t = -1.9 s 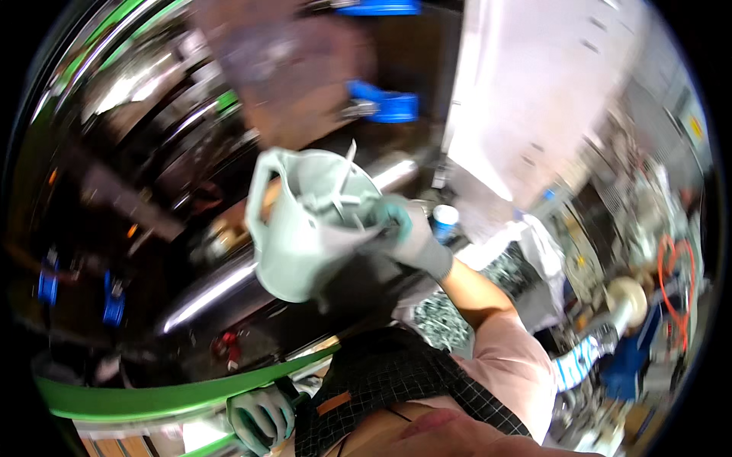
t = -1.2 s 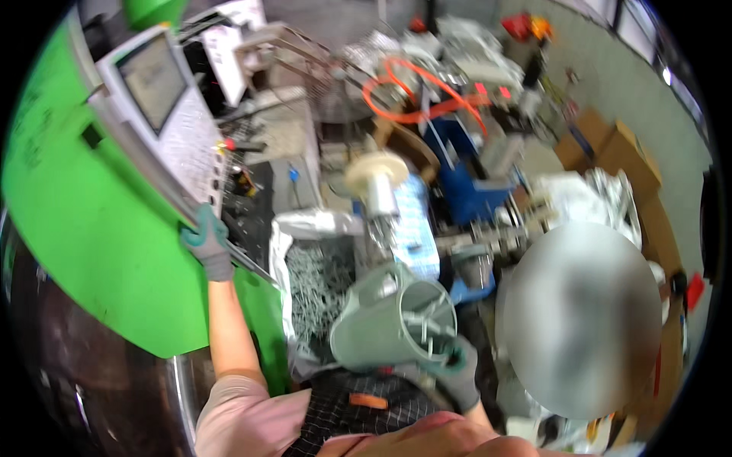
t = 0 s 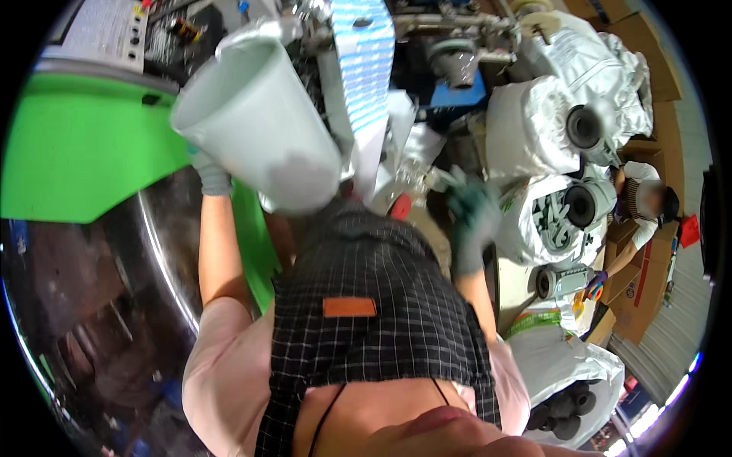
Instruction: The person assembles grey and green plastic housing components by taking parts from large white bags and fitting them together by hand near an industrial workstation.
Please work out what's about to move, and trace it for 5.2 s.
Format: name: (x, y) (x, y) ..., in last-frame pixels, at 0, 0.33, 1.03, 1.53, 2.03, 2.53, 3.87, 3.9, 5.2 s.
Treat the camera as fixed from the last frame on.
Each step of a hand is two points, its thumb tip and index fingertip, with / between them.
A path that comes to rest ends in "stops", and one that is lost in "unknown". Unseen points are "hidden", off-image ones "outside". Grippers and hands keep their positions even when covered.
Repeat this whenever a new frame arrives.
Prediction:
green plastic jug body: (261, 126) (366, 100) (535, 359) (526, 373) (537, 372) (539, 390) (532, 318) (529, 317) (456, 221)
branched green plastic sprue: (448, 179) (379, 166) hidden hidden hidden hidden hidden hidden hidden
grey dome-shaped jug top: hidden hidden (563, 418) (554, 400) (585, 401) (579, 355) (573, 281) (571, 281) (479, 297)
left hand: (235, 123)/(231, 115) (346, 164)/(335, 154) (565, 380)/(577, 380) (558, 390)/(558, 392) (593, 385)/(598, 379) (604, 333)/(614, 316) (596, 253)/(595, 249) (597, 248)/(595, 246) (367, 61)/(353, 41)
right hand: (450, 190)/(446, 176) (378, 192)/(395, 159) (502, 349)/(517, 347) (498, 368)/(499, 365) (513, 361)/(522, 356) (524, 387)/(526, 376) (578, 279)/(600, 264) (577, 269)/(603, 256) (501, 302)/(491, 281)

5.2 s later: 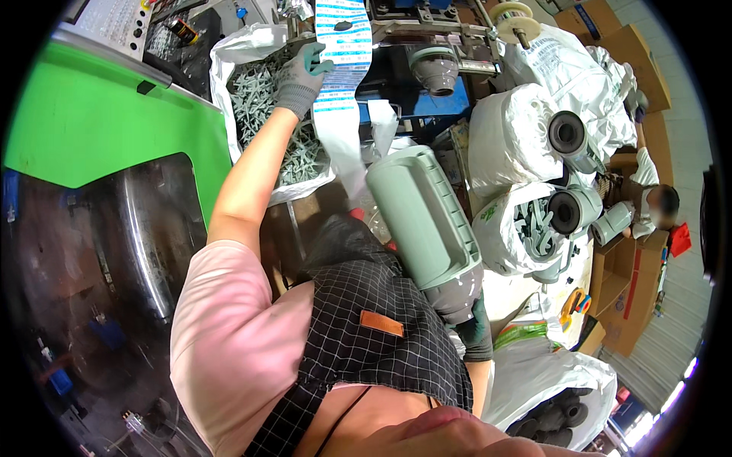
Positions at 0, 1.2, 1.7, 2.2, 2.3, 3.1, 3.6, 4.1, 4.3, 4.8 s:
green plastic jug body: (423, 215) (479, 235) (485, 225) (462, 177) (474, 140) (432, 44) stops
grey dome-shaped jug top: (455, 295) (485, 306) (492, 288) (459, 225) (468, 192) (394, 80) stops
green jug with grey top: (435, 69) (435, 69) (435, 69) (425, 105) (394, 126) (418, 180) (553, 263) (562, 322) (577, 327) (541, 327)
curved green carry handle: hidden hidden hidden hidden hidden hidden hidden (564, 201) (568, 304) (599, 285)
small blue and white sticker: hidden (447, 182) (453, 177) (443, 157) (454, 115) hidden hidden hidden hidden hidden
left hand: (333, 64)/(321, 46) (438, 186)/(439, 186) (438, 166)/(433, 154) (401, 179)/(405, 171) (370, 203)/(376, 193) (365, 193)/(369, 159) (532, 207)/(526, 212) (554, 221)/(548, 213) (557, 300)/(562, 297) (563, 278)/(567, 275)
right hand: (480, 300)/(470, 280) (496, 314)/(492, 293) (494, 303)/(499, 280) (463, 233)/(470, 235) (473, 207)/(478, 205) (454, 98)/(451, 102) (509, 254)/(537, 254) (522, 314)/(547, 317) (533, 317)/(565, 320) (529, 353)/(567, 355)

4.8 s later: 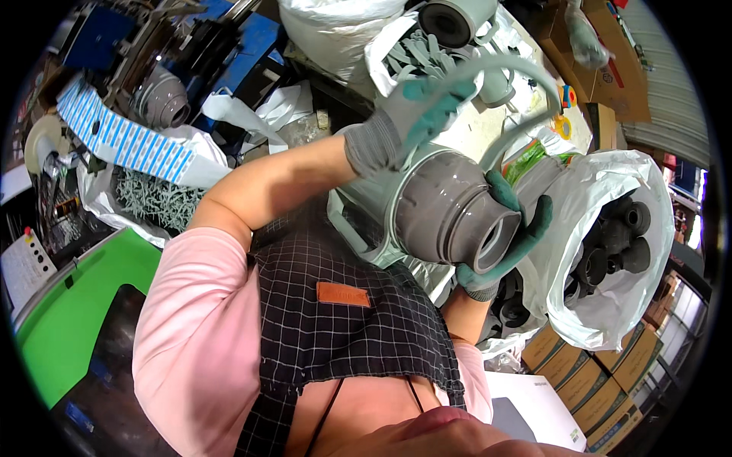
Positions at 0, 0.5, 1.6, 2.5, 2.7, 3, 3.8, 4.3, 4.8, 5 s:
green jug with grey top: (423, 208) (299, 209) (426, 219) (342, 149) (338, 126) (311, 132) (528, 95) (543, 94) stops
curved green carry handle: (520, 66) (375, 77) (571, 244) (377, 227) (365, 213) (327, 227) hidden hidden hidden hidden
round grey jug base: hidden hidden hidden (484, 201) (451, 129) (433, 138) (489, 116) (534, 100) stops
large white bag of grey domes: (600, 246) (600, 246) (600, 246) (600, 246) (600, 246) (600, 246) (600, 246) (597, 244) (593, 245) (585, 244)
left hand: (449, 98)/(461, 88) (261, 145)/(292, 152) (483, 325)/(538, 291) (253, 132)/(263, 101) (206, 139)/(228, 113) (178, 148)/(182, 124) (465, 105)/(463, 74) (561, 215)/(576, 220) (539, 190)/(542, 189) (524, 193)/(527, 194)
right hand: (464, 239)/(547, 196) (405, 204)/(457, 171) (534, 279)/(525, 262) (518, 250)/(522, 240) (482, 213)/(487, 193) (434, 225)/(446, 201) (538, 144)/(537, 132) (554, 314)/(556, 336) (552, 311)/(552, 321) (508, 312)/(514, 320)

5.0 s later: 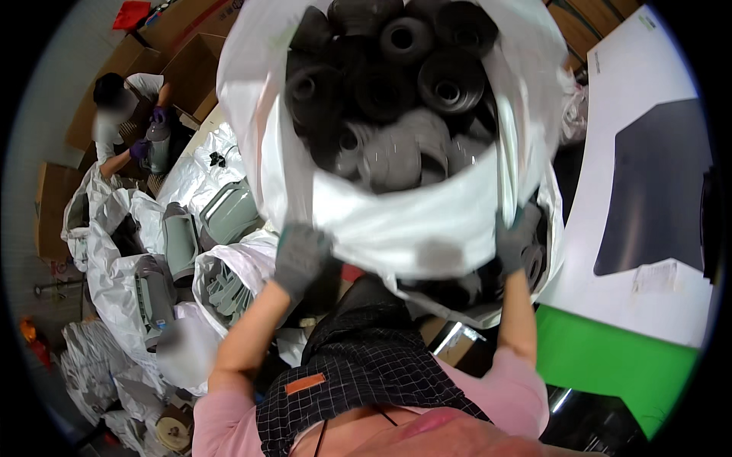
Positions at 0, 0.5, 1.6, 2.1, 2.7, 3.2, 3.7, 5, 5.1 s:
green sliding machine door: hidden hidden outside outside outside (559, 455) outside outside outside
large white bag of grey domes: (389, 126) (388, 152) outside stops
left hand: (326, 249)/(328, 242) (338, 263)/(335, 251) outside outside outside outside outside outside outside
right hand: (499, 208)/(512, 195) (489, 188)/(514, 175) (346, 428)/(333, 420) outside/(342, 454) outside outside outside outside outside

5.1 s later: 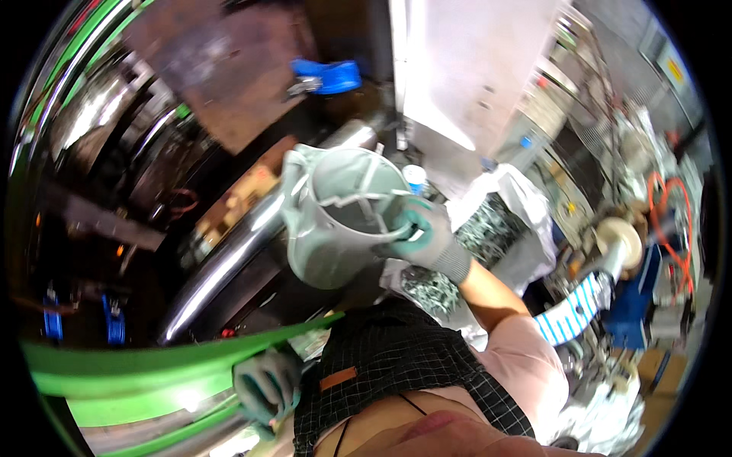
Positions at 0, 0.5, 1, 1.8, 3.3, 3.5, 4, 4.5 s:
green sliding machine door: (160, 383) (400, 121) (448, 147) (462, 218) stops
green plastic jug body: (341, 215) (525, 330) (485, 345) (439, 328) outside outside outside outside
branched green plastic sprue: (364, 197) (539, 349) (500, 376) (517, 414) hidden hidden hidden hidden
left hand: (259, 418)/(268, 412) (529, 132)/(526, 131) (560, 147)/(540, 128) (465, 295)/(475, 286) outside outside outside outside
right hand: (381, 248)/(400, 228) (509, 384)/(529, 385) (463, 399)/(477, 403) (513, 427)/(521, 412) outside outside outside outside

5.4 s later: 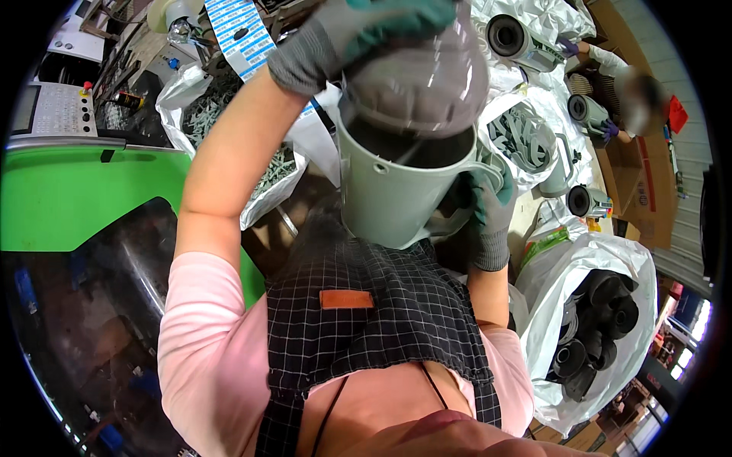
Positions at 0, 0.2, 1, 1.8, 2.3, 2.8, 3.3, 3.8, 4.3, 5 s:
green plastic jug body: (344, 21) (344, 21) (344, 21) (344, 21) (344, 21) (344, 21) (344, 21) (344, 21) (340, 24) (324, 126)
grey dome-shaped jug top: (356, 37) (356, 37) (356, 37) (356, 37) (356, 37) (356, 37) (356, 37) (356, 37) (349, 41) (299, 192)
green plastic jug body: (403, 189) (404, 191) (405, 178) (407, 158) (357, 170) (365, 161) (379, 147) (403, 144) (420, 149) (353, 33)
grey dome-shaped jug top: (414, 74) (442, 94) (421, 97) (490, 85) (433, 225) (438, 219) (448, 211) (468, 208) (461, 204) (374, 59)
small blue and white sticker: hidden hidden hidden hidden hidden hidden (251, 83) (354, 121) (404, 116) hidden
left hand: (433, 38)/(441, 8) (470, 45)/(475, 7) (443, 63)/(456, 57) (333, 65)/(319, 48) (241, 56)/(234, 53) (253, 83)/(239, 71) (246, 90)/(239, 85) (342, 137)/(336, 140) (365, 52)/(351, 67) (303, 217)/(303, 202)
right hand: (473, 179)/(480, 151) (479, 183)/(486, 154) (430, 82)/(456, 45) (526, 73)/(510, 60) (456, 218)/(449, 198) (463, 208)/(446, 199) (474, 202)/(458, 192) (494, 202)/(480, 192) (475, 209)/(478, 201) (391, 60)/(382, 61)

